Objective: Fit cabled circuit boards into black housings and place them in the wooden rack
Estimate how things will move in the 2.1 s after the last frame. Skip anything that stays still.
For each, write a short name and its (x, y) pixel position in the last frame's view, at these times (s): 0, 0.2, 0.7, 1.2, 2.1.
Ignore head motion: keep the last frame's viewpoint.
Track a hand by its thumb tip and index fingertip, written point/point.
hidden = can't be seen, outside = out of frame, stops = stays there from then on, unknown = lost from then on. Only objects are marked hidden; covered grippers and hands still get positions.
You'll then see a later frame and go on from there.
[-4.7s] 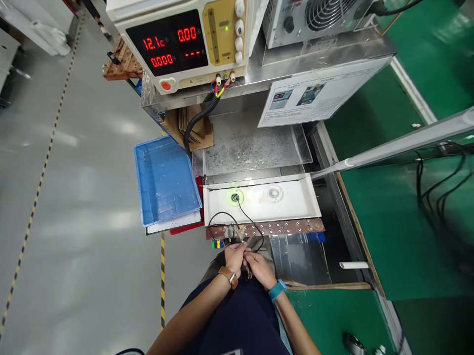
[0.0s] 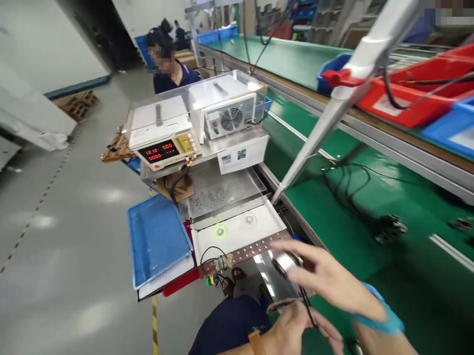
round black module with cable: (285, 264) (239, 223) (216, 227) (213, 232) (207, 231)
left hand: (286, 287)/(319, 328) (237, 274)/(248, 287) (164, 296)/(168, 306) (160, 269)/(168, 274) (213, 263)/(220, 264)
right hand: (282, 271)/(269, 247) (234, 228)/(234, 217) (213, 233)/(215, 228) (211, 233)/(214, 228) (219, 257)/(221, 269)

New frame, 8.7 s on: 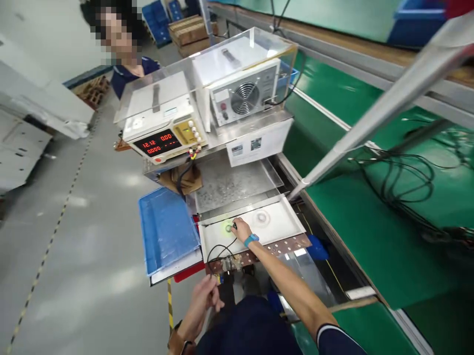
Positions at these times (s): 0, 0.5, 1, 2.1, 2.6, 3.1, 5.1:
round black module with cable: (233, 227) (223, 226) (220, 226) (225, 229) (227, 229) stops
left hand: (217, 274)/(218, 286) (175, 288)/(177, 296) (186, 267)/(191, 271) (242, 268)/(242, 279) (241, 266)/(245, 269) (239, 266)/(243, 270) unknown
right hand: (229, 226)/(231, 223) (221, 231)/(222, 226) unknown

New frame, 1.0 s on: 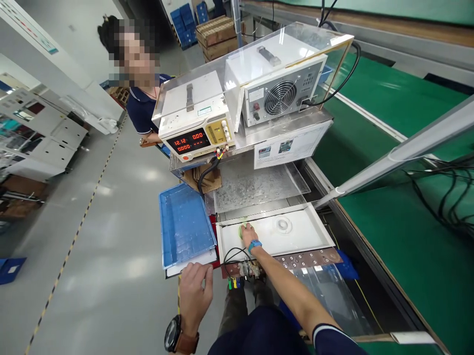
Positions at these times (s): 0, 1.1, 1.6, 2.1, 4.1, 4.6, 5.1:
round black module with cable: (244, 230) (245, 233) (246, 232) (246, 232) (247, 232) (247, 232) outside
left hand: (209, 268)/(213, 272) (262, 277)/(261, 288) (259, 273)/(263, 278) (256, 273)/(261, 277) unknown

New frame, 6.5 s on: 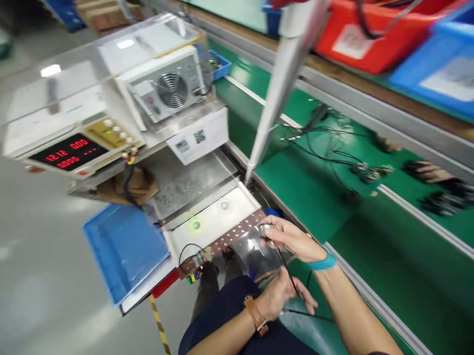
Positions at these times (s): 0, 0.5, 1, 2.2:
round black module with cable: hidden (157, 231) (149, 237) (158, 230)
left hand: (283, 263)/(309, 302) (165, 297)/(177, 296) (141, 298)/(149, 293) (208, 261)/(211, 268)
right hand: (260, 228)/(258, 228) (185, 227)/(190, 222) (182, 228)/(187, 222) (213, 287)/(224, 298)

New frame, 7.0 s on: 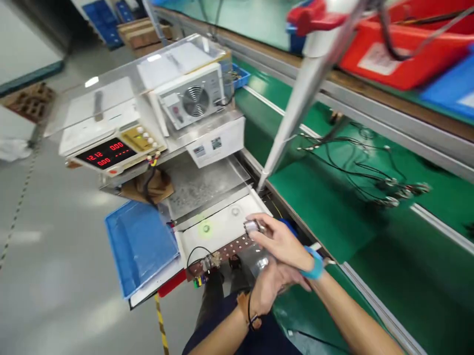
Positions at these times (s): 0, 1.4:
round black module with cable: (253, 228) (197, 229)
right hand: (248, 233)/(245, 222) (208, 266)/(218, 281)

